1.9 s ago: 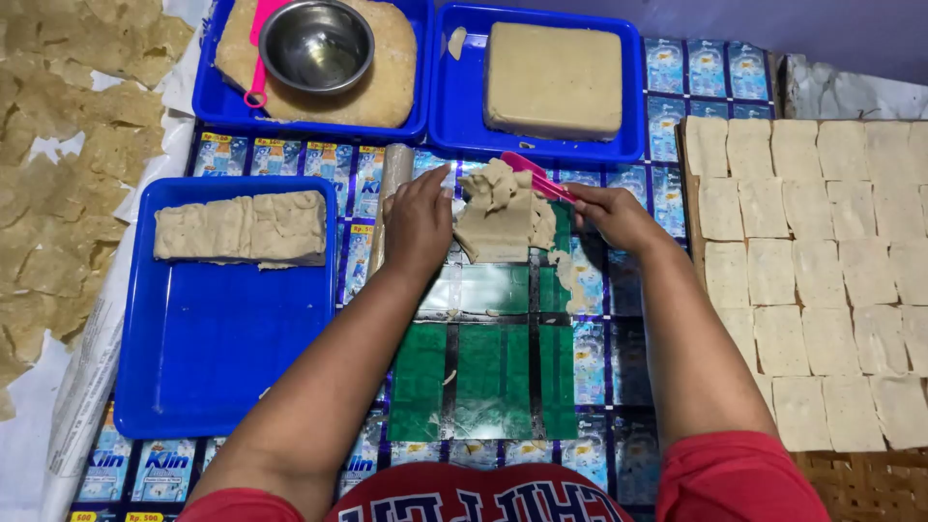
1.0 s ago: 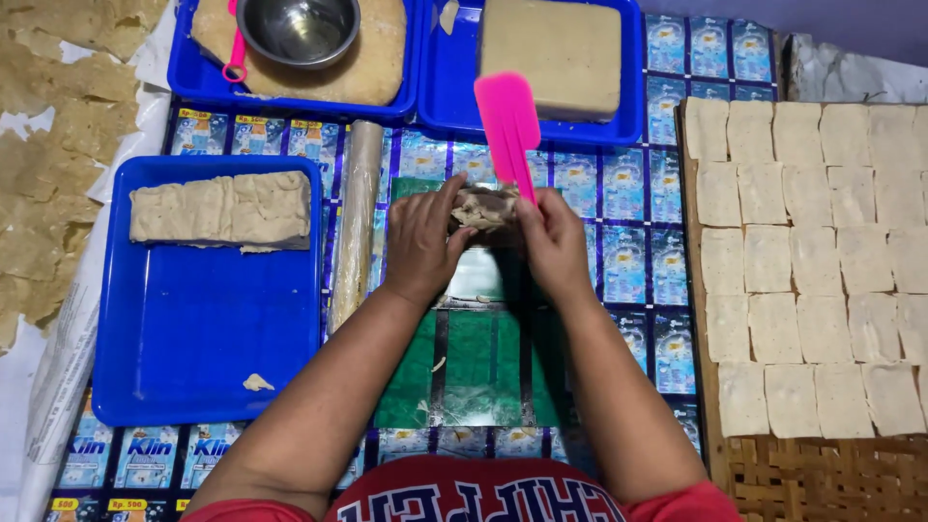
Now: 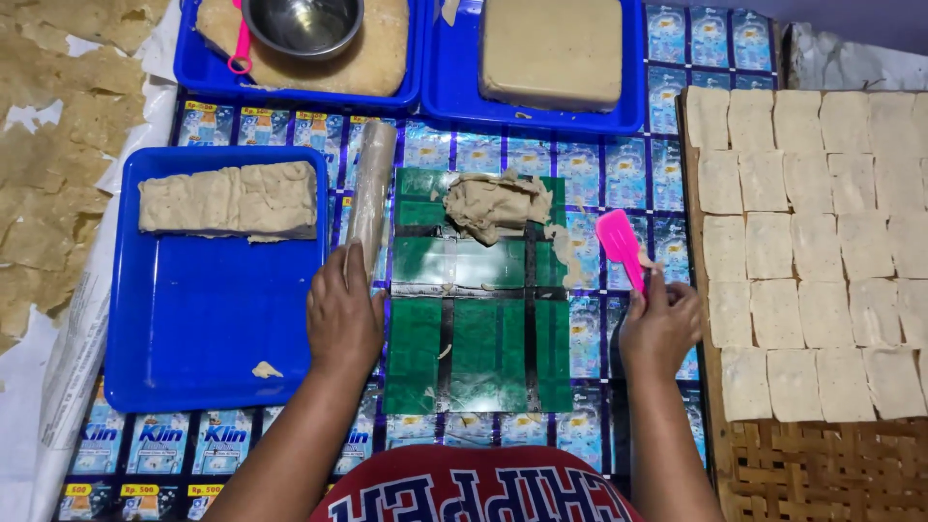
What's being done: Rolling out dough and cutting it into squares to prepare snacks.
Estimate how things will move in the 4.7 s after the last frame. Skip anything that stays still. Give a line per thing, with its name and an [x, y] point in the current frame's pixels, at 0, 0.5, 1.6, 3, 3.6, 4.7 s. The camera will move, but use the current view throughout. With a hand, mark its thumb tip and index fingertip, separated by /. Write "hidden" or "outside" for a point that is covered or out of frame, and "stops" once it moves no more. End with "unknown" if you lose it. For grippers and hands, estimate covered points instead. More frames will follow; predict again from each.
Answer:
wooden rolling pin: [365, 225] [371, 247] [500, 213] [496, 175] [493, 225] [475, 272]
ragged lump of beige dough: [496, 204] [494, 204] [498, 200] [496, 200] [494, 219] [488, 234]
left hand: [379, 294]/[356, 246] [384, 296]/[341, 254] [463, 262]/[458, 221] [445, 201]/[440, 197] [436, 202]/[427, 147] [435, 228]/[428, 189]
right hand: [637, 294]/[653, 274] [520, 247]/[526, 211] [521, 266]/[548, 233] [541, 202]/[556, 209] [542, 186]/[566, 143] [542, 217]/[553, 179]

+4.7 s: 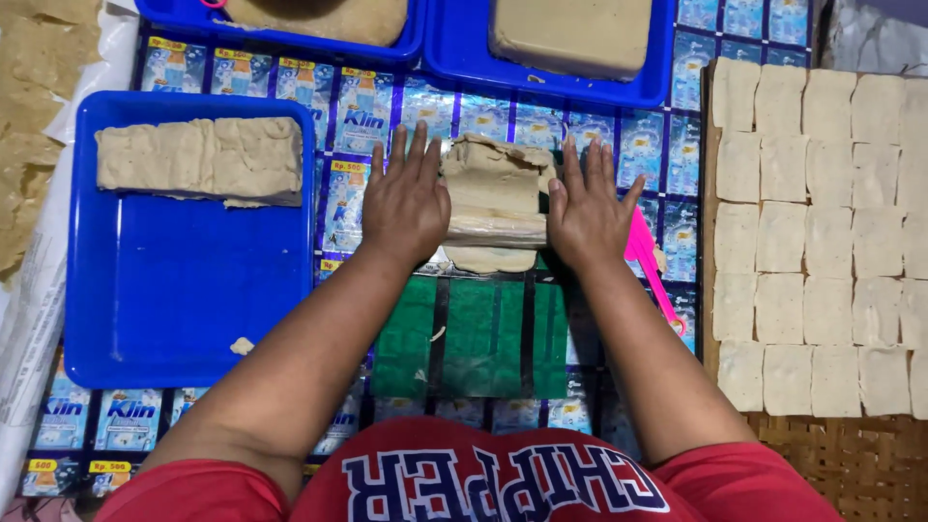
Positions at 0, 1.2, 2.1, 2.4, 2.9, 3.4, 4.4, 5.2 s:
wooden rolling pin: [496, 231] [488, 258] [490, 196] [491, 201] [490, 271] [482, 290] [490, 286] [499, 191]
left hand: [442, 184]/[437, 142] [439, 260]/[432, 223] [435, 119]/[411, 77] [433, 134]/[411, 90] [439, 280]/[431, 234] [444, 301]/[428, 267] [436, 296]/[423, 262] [450, 116]/[425, 72]
right hand: [553, 183]/[569, 142] [543, 252]/[567, 213] [549, 118]/[579, 78] [545, 126]/[579, 85] [537, 274]/[576, 229] [542, 212]/[570, 166] [582, 222]/[587, 233] [545, 106]/[590, 64]

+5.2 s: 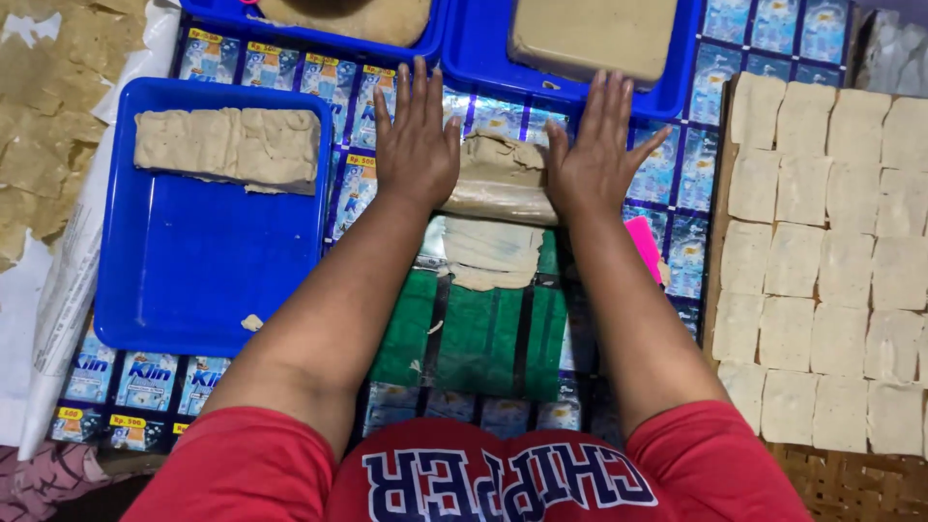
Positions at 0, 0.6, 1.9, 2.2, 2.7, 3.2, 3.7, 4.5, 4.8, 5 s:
pink plastic spatula: [648, 257] [648, 257] [651, 229] [644, 231] [631, 217] [606, 207] [544, 197] [613, 253] [597, 253] [573, 252]
wooden rolling pin: [499, 200] [481, 276] [490, 362] [492, 364] [492, 361] [492, 362] [486, 362] [484, 366] stops
left hand: [453, 119]/[430, 72] [453, 278]/[439, 237] [443, 342]/[437, 309] [444, 341]/[437, 309] [443, 341]/[436, 309] [442, 339]/[435, 306] [441, 341]/[432, 307] [439, 341]/[429, 314] stops
right hand: [552, 117]/[602, 75] [523, 276]/[565, 232] [659, 256]/[666, 259] [611, 259]/[609, 252] [567, 246]/[579, 248] [540, 232]/[551, 236] [476, 227]/[485, 227] [556, 280]/[560, 282] [526, 283]/[537, 287] [503, 283]/[511, 287]

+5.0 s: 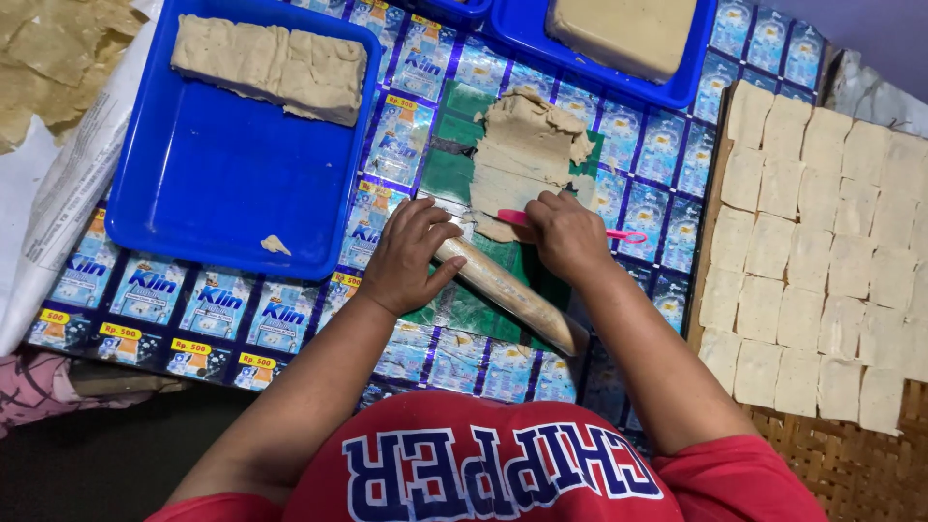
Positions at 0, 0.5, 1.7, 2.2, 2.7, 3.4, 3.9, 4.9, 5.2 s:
pink plastic spatula: [571, 226] [612, 261] [609, 122] [553, 280] [548, 246] [511, 269] [495, 249] [592, 247] [592, 247]
wooden rolling pin: [505, 290] [499, 295] [501, 298] [495, 299] [485, 291] [473, 285] [463, 275] [502, 306] [502, 307]
right hand: [528, 220]/[536, 225] [576, 246]/[596, 240] [597, 149]/[616, 128] [550, 277]/[563, 276] [546, 251]/[562, 244] [506, 265]/[517, 262] [494, 240]/[502, 238] [595, 273]/[599, 237] [596, 262]/[581, 235]

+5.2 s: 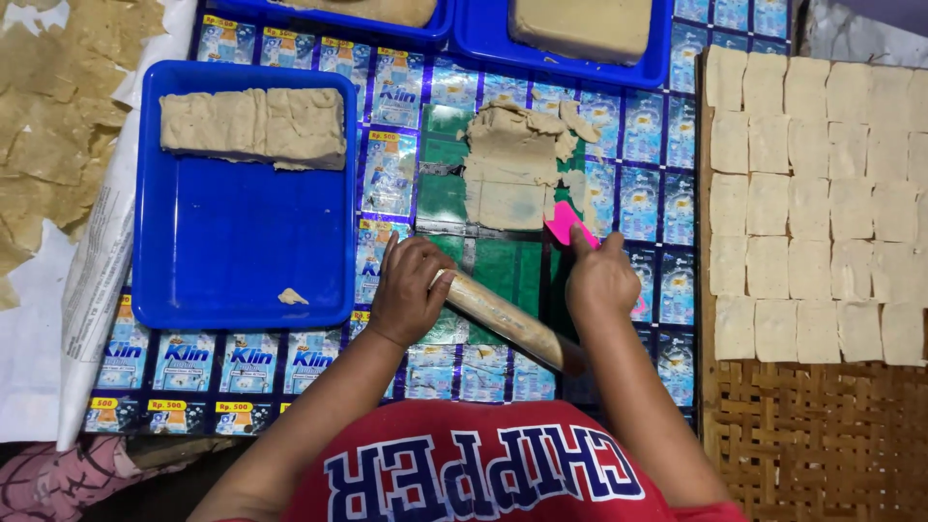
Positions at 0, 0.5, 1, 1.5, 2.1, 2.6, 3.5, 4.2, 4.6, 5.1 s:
pink plastic spatula: [584, 244] [582, 172] [503, 266] [528, 154] [529, 169] [582, 231] [560, 246] [562, 259] [561, 260] [558, 272]
wooden rolling pin: [505, 318] [504, 322] [484, 307] [502, 320] [506, 320] [504, 322] [493, 320] stops
thin rectangular dough piece: [512, 206] [512, 206] [512, 206] [512, 206] [512, 206] [512, 206] [528, 214] [508, 211] [534, 238] [662, 331]
left hand: [456, 272]/[453, 267] [455, 273]/[452, 268] [454, 272]/[454, 265] [454, 273]/[453, 266] [456, 273]/[454, 266] [445, 276]/[454, 276] [510, 211]/[522, 212] [500, 192]/[494, 195] [533, 221]/[534, 220] [654, 292]/[635, 299]
right hand: [590, 258]/[572, 233] [592, 179]/[588, 177] [504, 289]/[496, 260] [536, 165]/[531, 158] [536, 176]/[531, 172] [580, 237]/[583, 243] [555, 249]/[554, 253] [562, 275]/[576, 249] [582, 258]/[557, 254] [713, 329]/[678, 315]

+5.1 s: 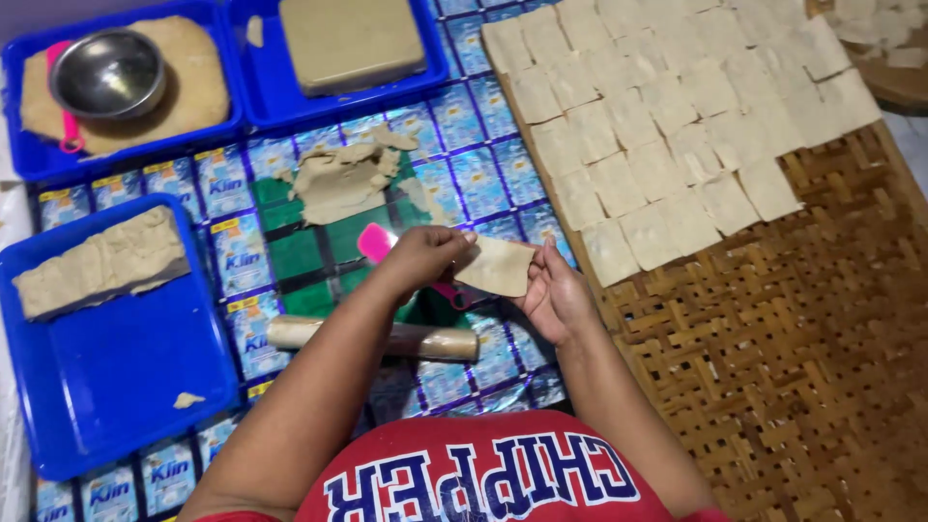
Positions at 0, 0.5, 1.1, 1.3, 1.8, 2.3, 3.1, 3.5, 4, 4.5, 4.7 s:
pink plastic spatula: [406, 264] [406, 264] [406, 264] [406, 264] [406, 264] [408, 265] [510, 213] [492, 211] [467, 208] stops
wooden rolling pin: [380, 339] [380, 339] [380, 339] [380, 339] [380, 339] [380, 339] [391, 328] [323, 190] [324, 146] [337, 171] [339, 179]
thin rectangular dough piece: [496, 267] [749, 265] [833, 178] [836, 188] [823, 189] [835, 166] hidden hidden hidden hidden hidden
left hand: [467, 239]/[467, 252] [688, 239]/[672, 247] [695, 292]/[694, 291] [681, 298]/[681, 298] [651, 301]/[652, 294] [464, 284]/[469, 274] [342, 353]/[327, 315] [295, 224]/[265, 183] [251, 130]/[250, 146] [260, 152]/[264, 167] [263, 162]/[265, 177]
right hand: [550, 241]/[517, 245] [803, 254]/[768, 247] [903, 191]/[868, 194] [910, 202]/[869, 203] [910, 197]/[865, 206] [639, 247]/[653, 249] [512, 243]/[520, 223] [363, 161]/[399, 155] [365, 104]/[388, 111] [377, 127]/[393, 139] [381, 133]/[395, 144]

